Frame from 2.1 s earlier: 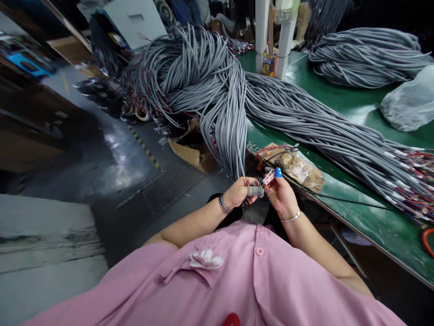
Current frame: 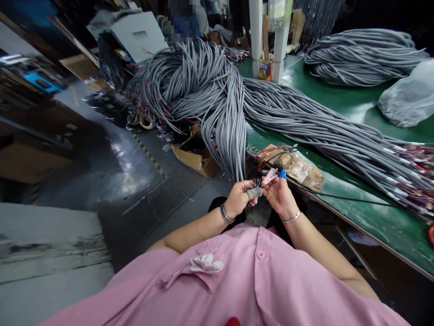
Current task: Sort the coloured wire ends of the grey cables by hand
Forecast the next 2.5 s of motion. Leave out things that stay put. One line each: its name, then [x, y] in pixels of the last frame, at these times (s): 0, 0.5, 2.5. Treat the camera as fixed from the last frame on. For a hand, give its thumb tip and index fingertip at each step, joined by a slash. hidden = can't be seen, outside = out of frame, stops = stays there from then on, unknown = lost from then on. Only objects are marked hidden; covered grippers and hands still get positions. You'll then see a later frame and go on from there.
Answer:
bundle of grey cables with coloured wire ends: [227, 131] [226, 131] [213, 138]
left hand: [262, 190]/[256, 197] [259, 187]/[255, 193] [239, 191]/[240, 187]

